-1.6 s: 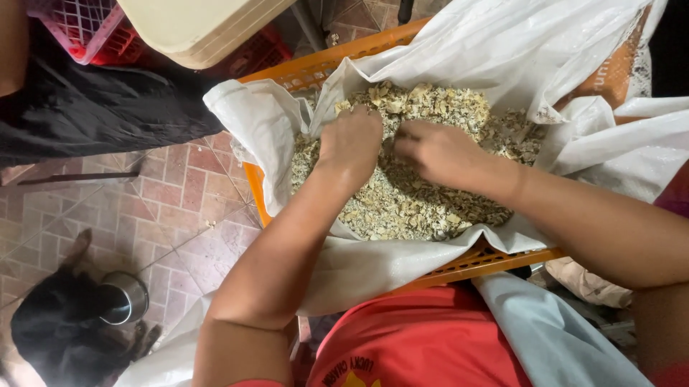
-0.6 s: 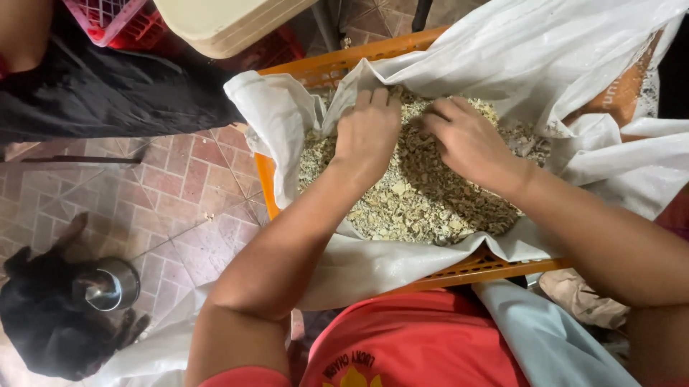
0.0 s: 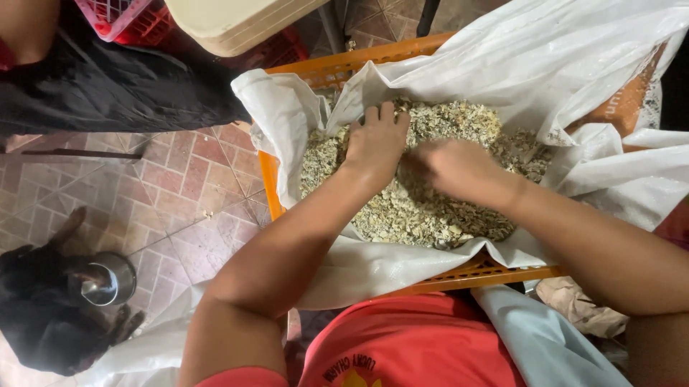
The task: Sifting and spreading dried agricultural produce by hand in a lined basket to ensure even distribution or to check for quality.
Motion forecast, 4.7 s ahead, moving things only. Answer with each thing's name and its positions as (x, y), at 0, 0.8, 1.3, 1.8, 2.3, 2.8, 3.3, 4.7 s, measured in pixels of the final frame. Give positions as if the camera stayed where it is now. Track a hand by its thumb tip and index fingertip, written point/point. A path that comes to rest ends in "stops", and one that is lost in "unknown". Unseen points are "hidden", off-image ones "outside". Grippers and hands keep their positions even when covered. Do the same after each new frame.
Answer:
left hand: (381, 146)/(396, 125) (381, 132)/(389, 125) (376, 158)/(379, 161) (375, 165)/(385, 143) (379, 164)/(385, 144) (385, 156)/(394, 147) (406, 143)/(403, 143) (371, 131)/(380, 125)
right hand: (431, 172)/(418, 167) (448, 141)/(433, 125) (455, 153)/(444, 151) (432, 159)/(428, 158) (433, 159)/(424, 161) (448, 160)/(426, 149) (430, 135)/(429, 139) (416, 153)/(412, 142)

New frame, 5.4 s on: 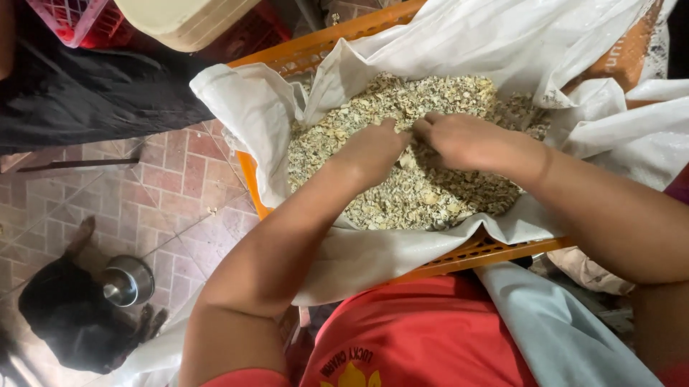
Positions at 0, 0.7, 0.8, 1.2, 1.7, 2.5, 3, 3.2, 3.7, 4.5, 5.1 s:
left hand: (385, 158)/(404, 143) (374, 124)/(391, 117) (371, 144)/(380, 149) (382, 150)/(394, 129) (373, 148)/(382, 145) (401, 144)/(401, 139) (409, 131)/(408, 131) (388, 113)/(393, 111) (412, 116)/(429, 106) (408, 119)/(427, 99) (406, 109)/(419, 97)
right hand: (443, 156)/(423, 140) (447, 121)/(440, 116) (458, 130)/(450, 130) (432, 143)/(429, 138) (441, 139)/(435, 137) (435, 109)/(431, 107) (420, 111)/(420, 112) (416, 114)/(418, 114) (418, 96)/(426, 103) (414, 93)/(415, 102) (425, 85)/(433, 85)

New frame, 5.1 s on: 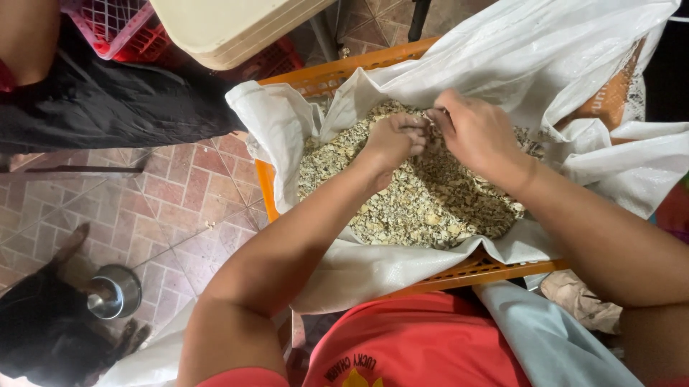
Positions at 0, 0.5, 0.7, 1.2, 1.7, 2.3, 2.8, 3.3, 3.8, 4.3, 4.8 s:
left hand: (412, 136)/(424, 126) (423, 122)/(424, 122) (427, 127)/(429, 133) (422, 127)/(428, 124) (405, 120)/(424, 119) (413, 119)/(417, 127) (391, 136)/(400, 128) (414, 134)/(391, 153) (394, 154)/(388, 165) (380, 173)/(381, 177) (388, 187)/(388, 190)
right hand: (430, 115)/(437, 116) (440, 167)/(447, 158) (440, 168)/(443, 160) (456, 164)/(451, 158) (424, 132)/(423, 134) (432, 110)/(430, 110) (427, 117)/(429, 113) (426, 126)/(429, 122) (423, 130)/(426, 130) (449, 164)/(441, 163) (436, 191)/(440, 186)

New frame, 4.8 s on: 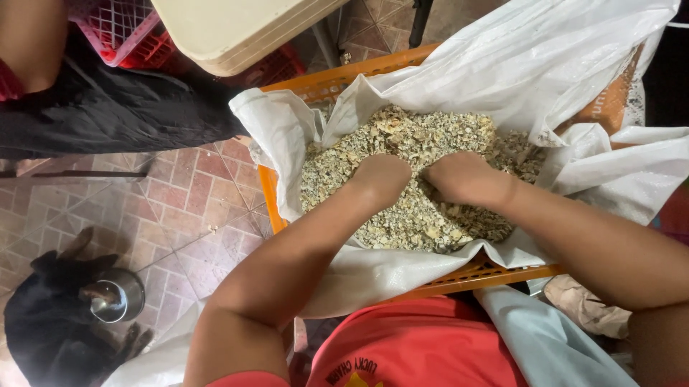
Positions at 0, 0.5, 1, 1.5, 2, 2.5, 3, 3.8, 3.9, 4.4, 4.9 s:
left hand: (389, 189)/(388, 193) (388, 190)/(388, 193) (401, 143)/(413, 122) (409, 133)/(419, 121) (414, 130)/(415, 124) (405, 131)/(396, 144) (406, 139)/(396, 148) (399, 144)/(398, 139) (400, 140)/(401, 138) (381, 179)/(385, 180) (379, 187)/(380, 191)
right hand: (436, 193)/(440, 189) (440, 193)/(441, 194) (434, 136)/(426, 122) (428, 127)/(420, 124) (427, 118)/(418, 119) (423, 123)/(435, 132) (423, 129)/(430, 132) (423, 131)/(430, 135) (423, 127)/(429, 132) (448, 171)/(449, 172) (436, 190)/(440, 189)

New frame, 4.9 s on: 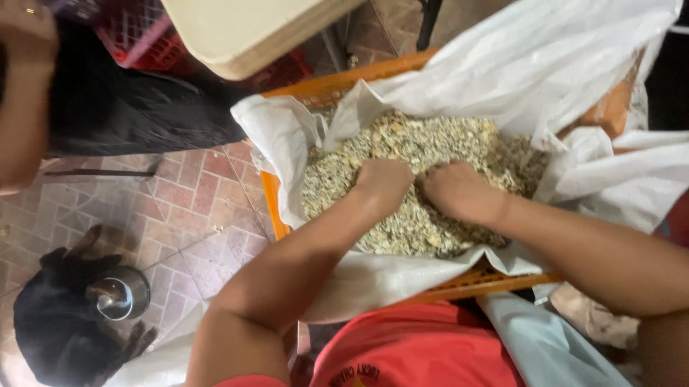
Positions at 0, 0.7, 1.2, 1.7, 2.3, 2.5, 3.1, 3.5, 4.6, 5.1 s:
left hand: (383, 191)/(383, 196) (384, 171)/(396, 163) (416, 150)/(425, 128) (418, 153)/(435, 131) (411, 137)/(421, 127) (410, 120)/(421, 122) (409, 138)/(394, 141) (388, 140)/(395, 137) (425, 152)/(438, 136) unknown
right hand: (439, 196)/(444, 194) (446, 178)/(424, 161) (437, 137)/(425, 127) (427, 132)/(424, 134) (426, 124)/(423, 125) (443, 133)/(436, 130) (455, 160)/(434, 143) (439, 160)/(436, 155) (439, 173)/(442, 183) (431, 178)/(440, 184)

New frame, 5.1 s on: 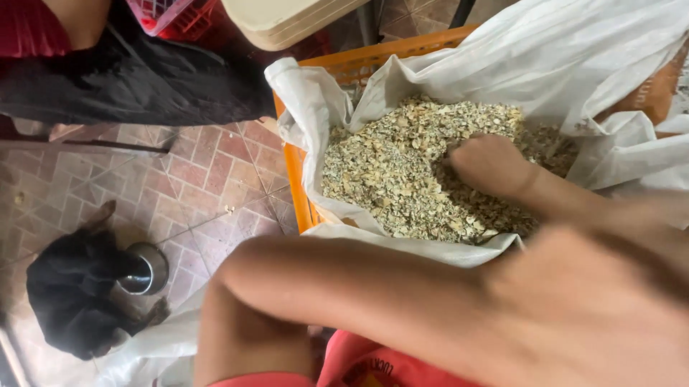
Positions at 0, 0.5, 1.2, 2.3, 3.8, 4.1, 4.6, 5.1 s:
right hand: (457, 155)/(465, 163) (466, 161)/(469, 163) (468, 165)/(477, 168) (480, 158)/(479, 162) (455, 181)/(458, 187) (454, 185)/(452, 185) (468, 148)/(463, 130) (463, 125)/(467, 121)

